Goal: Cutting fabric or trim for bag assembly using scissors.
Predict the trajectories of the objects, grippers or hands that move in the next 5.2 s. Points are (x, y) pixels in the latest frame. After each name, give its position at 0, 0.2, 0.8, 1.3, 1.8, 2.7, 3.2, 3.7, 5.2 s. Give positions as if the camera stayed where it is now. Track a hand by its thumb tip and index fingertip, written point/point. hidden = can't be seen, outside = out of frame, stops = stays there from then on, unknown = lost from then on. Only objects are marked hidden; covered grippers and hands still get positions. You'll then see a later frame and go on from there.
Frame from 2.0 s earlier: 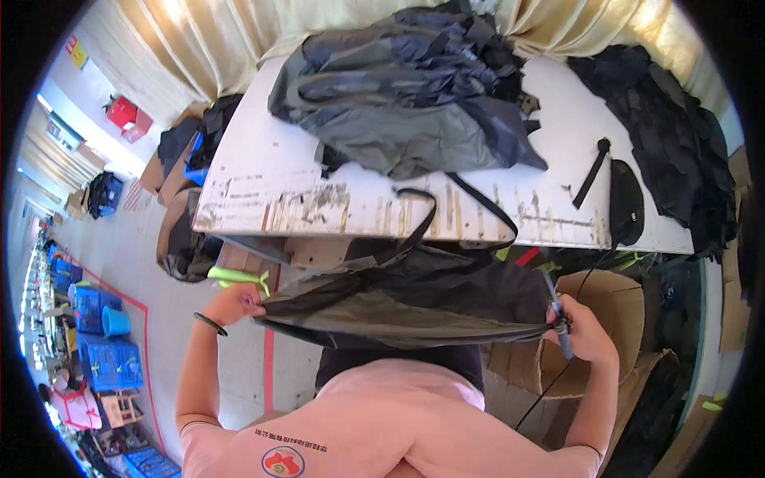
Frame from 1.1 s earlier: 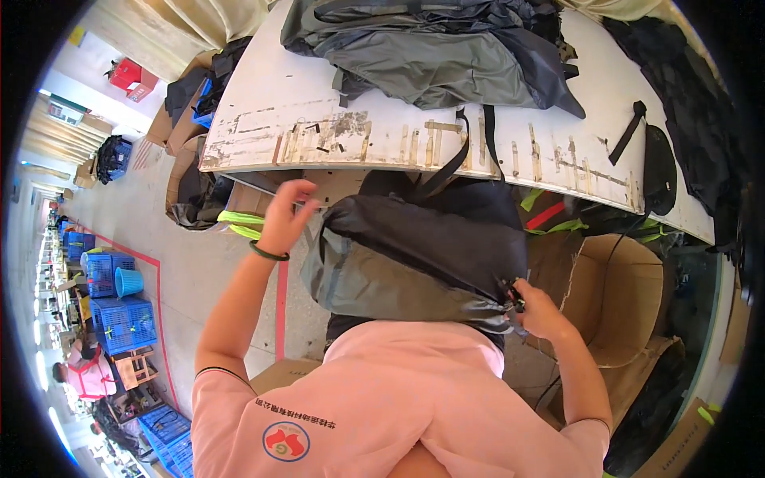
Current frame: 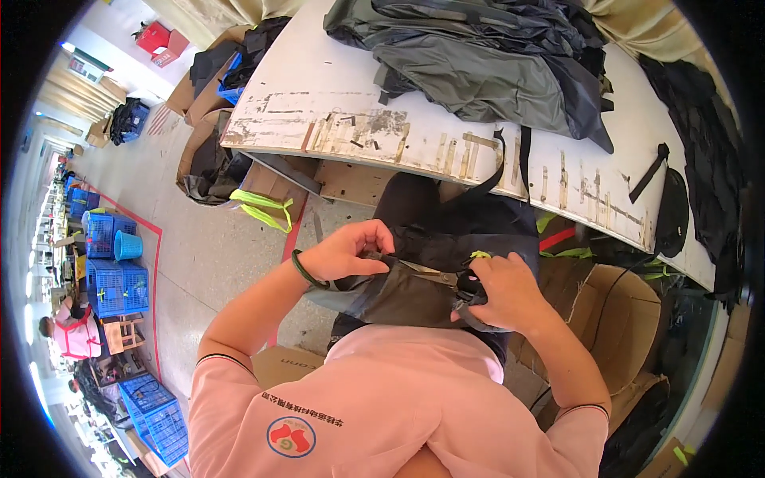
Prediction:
large black-handled scissors: (457, 281) (450, 277) (444, 278) (458, 285) (460, 281) (451, 278) (456, 280) (456, 286) (528, 279)
olive and black bag shell: (421, 277) (419, 276) (417, 279) (416, 279) (414, 273) (415, 283) (414, 285) (414, 286) (452, 238)
left hand: (384, 273)/(388, 252) (388, 275)/(393, 253) (392, 277)/(392, 265) (388, 281)/(383, 270) (381, 282)/(373, 281) (392, 280)/(401, 267) (392, 284)/(398, 273) (390, 290)/(396, 281) (359, 245)/(358, 248)
right hand: (462, 315)/(480, 278) (454, 314)/(472, 276) (453, 310)/(466, 275) (463, 306)/(476, 281) (465, 307)/(478, 279) (459, 308)/(476, 272) (478, 307)/(483, 282) (478, 311)/(480, 287) (529, 294)/(529, 273)

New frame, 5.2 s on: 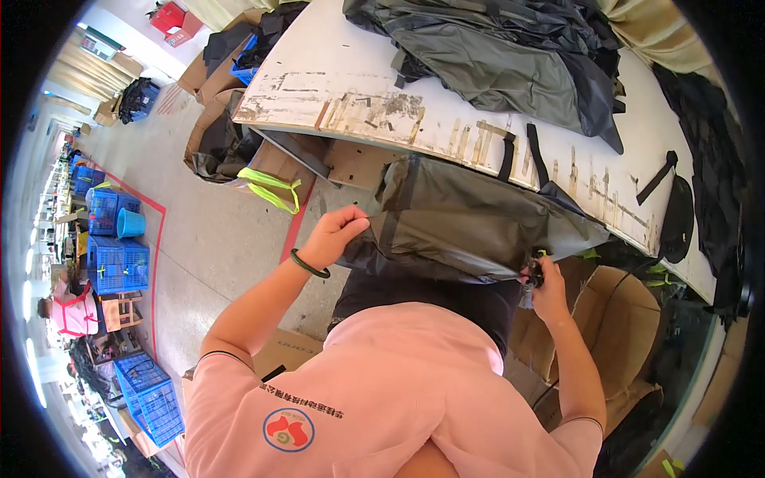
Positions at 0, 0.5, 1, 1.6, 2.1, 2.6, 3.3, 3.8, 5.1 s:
large black-handled scissors: (533, 272) (569, 276) (559, 276) (540, 251) (464, 249) (459, 251) (533, 276) (544, 249) (587, 201)
olive and black bag shell: (460, 225) (459, 229) (461, 233) (442, 243) (443, 240) (443, 239) (423, 230) (405, 227) (216, 145)
olive and black bag shell: (508, 72) (508, 72) (508, 72) (508, 72) (508, 72) (508, 72) (508, 72) (508, 72) (533, 104)
left hand: (367, 226)/(366, 229) (362, 222)/(361, 226) (380, 260)/(389, 239) (383, 247)/(385, 232) (402, 258)/(406, 241) (403, 262)/(412, 247) (346, 200)/(351, 189) (316, 190)/(319, 183) (428, 156)/(402, 143)
right hand: (533, 288)/(535, 266) (549, 284)/(560, 275) (543, 288)/(551, 276) (534, 267)/(547, 254) (487, 275)/(490, 241) (480, 278)/(488, 248) (522, 295)/(540, 271) (526, 267)/(537, 256) (562, 201)/(579, 190)

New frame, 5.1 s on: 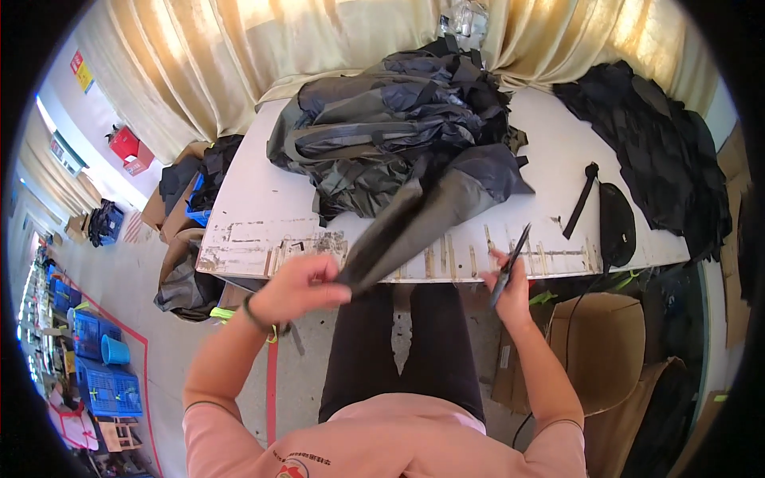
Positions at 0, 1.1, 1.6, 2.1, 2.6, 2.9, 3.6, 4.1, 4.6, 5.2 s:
large black-handled scissors: (509, 265) (477, 260) (442, 261) (553, 294) (420, 340) (400, 343) (395, 347) (407, 351) (512, 347) (495, 300)
olive and black bag shell: (430, 209) (372, 302) (335, 307) (412, 347) (370, 364) (360, 370) (354, 374) (356, 375) (372, 370) (410, 338)
left hand: (347, 295)/(325, 290) (285, 322)/(284, 318) (248, 319)/(244, 318) (325, 344)/(318, 331) (343, 360)/(335, 345) (347, 362)/(336, 348) (353, 366)/(346, 353) (354, 369)/(347, 357) (327, 344)/(318, 338) (329, 332)/(321, 305)
right hand: (486, 276)/(499, 260) (462, 272)/(474, 261) (444, 277)/(445, 257) (548, 328)/(556, 308) (440, 360)/(444, 331) (426, 364)/(419, 337) (419, 368)/(414, 340) (426, 369)/(424, 348) (503, 378)/(508, 352) (501, 318)/(504, 300)

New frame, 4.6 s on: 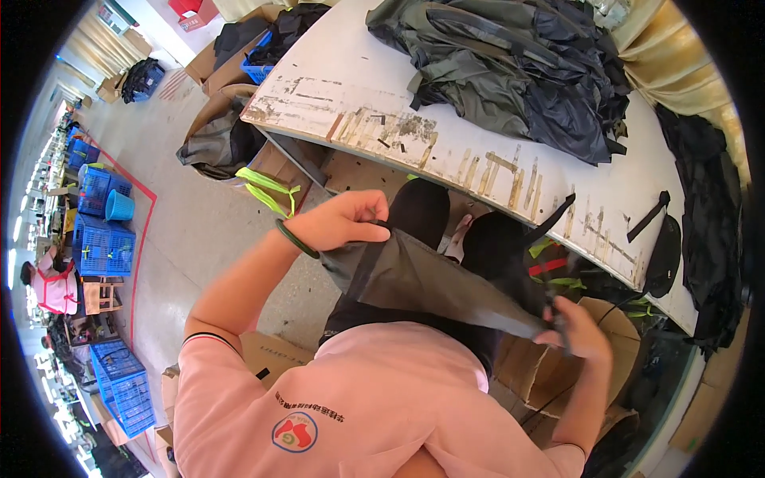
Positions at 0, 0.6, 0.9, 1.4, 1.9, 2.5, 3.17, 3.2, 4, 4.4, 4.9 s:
large black-handled scissors: (557, 318) (556, 264) (541, 323) (503, 327) (533, 322) (542, 291) (565, 284) (574, 280) (541, 250) hidden hidden
olive and black bag shell: (424, 284) (460, 264) (450, 258) (436, 260) (428, 255) (210, 119) (225, 130) stops
olive and black bag shell: hidden hidden hidden hidden hidden (514, 99) (540, 104) (529, 106) (481, 173) (609, 175) (676, 357)
olive and black bag shell: hidden hidden hidden hidden hidden hidden hidden hidden hidden (439, 138) (471, 144)
left hand: (387, 237)/(378, 226) (389, 224)/(390, 190) (362, 302)/(380, 258) (340, 269)/(350, 263) (339, 234)/(338, 230) (177, 99)/(168, 97) (459, 85)/(462, 79) (460, 114)/(463, 109) (421, 194)/(436, 174) (417, 126)/(425, 77) (466, 114)/(491, 62)
right hand: (537, 345)/(551, 321) (553, 284)/(564, 268) (538, 335)/(540, 316) (508, 346)/(512, 325) (518, 337)/(527, 324) (522, 304)/(536, 294) (543, 286)/(556, 278) (553, 280)/(565, 273) (534, 261)/(553, 243) unknown

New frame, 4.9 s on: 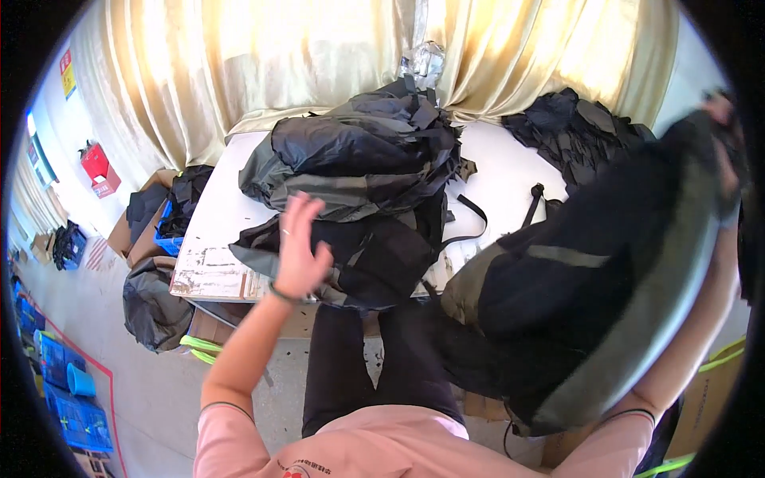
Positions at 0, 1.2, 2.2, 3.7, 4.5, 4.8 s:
large black-handled scissors: hidden (427, 349) (427, 329) (430, 335) (393, 347) (378, 351)
olive and black bag shell: (586, 299) (355, 369) (373, 368) (347, 382) (361, 393) (362, 397)
left hand: (320, 247)/(318, 202) (300, 359)/(298, 351) (333, 367)/(321, 359) (271, 351)/(269, 345) (322, 373)/(318, 361) (335, 380)/(333, 369)
right hand: (703, 118)/(712, 106) (438, 351)/(430, 338) (437, 344)/(433, 323) (422, 357)/(422, 343) (404, 371)/(410, 338) (396, 376)/(399, 340)

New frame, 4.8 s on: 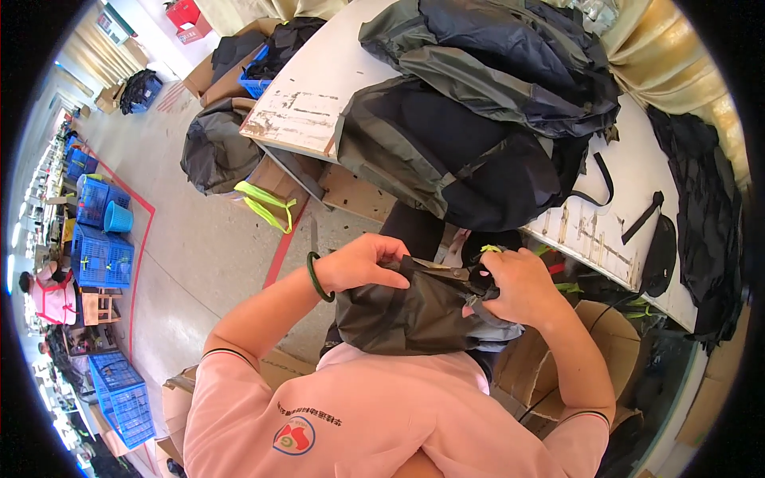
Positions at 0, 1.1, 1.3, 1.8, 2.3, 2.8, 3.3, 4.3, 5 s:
large black-handled scissors: (466, 276) (503, 282) (517, 309) (518, 302) (510, 301) (528, 319) (536, 314) (536, 254) (574, 226)
olive and black bag shell: (412, 311) (414, 290) (416, 259) (433, 269) (435, 273) (433, 286) (431, 282) (215, 142) (215, 142)
left hand: (404, 287)/(408, 274) (386, 249)/(388, 237) (368, 199)/(369, 191) (386, 249)/(386, 226) (373, 291)/(375, 286) (359, 319)/(361, 318) (361, 322)/(365, 316) (308, 115)/(302, 101) (323, 85)/(317, 85)
right hand: (470, 313)/(494, 275) (499, 318)/(517, 292) (510, 324)/(528, 300) (513, 317)/(527, 300) (510, 314)/(519, 293) (514, 328)/(526, 308) (528, 326)/(529, 309) (518, 257)/(533, 242) (560, 221)/(575, 214)

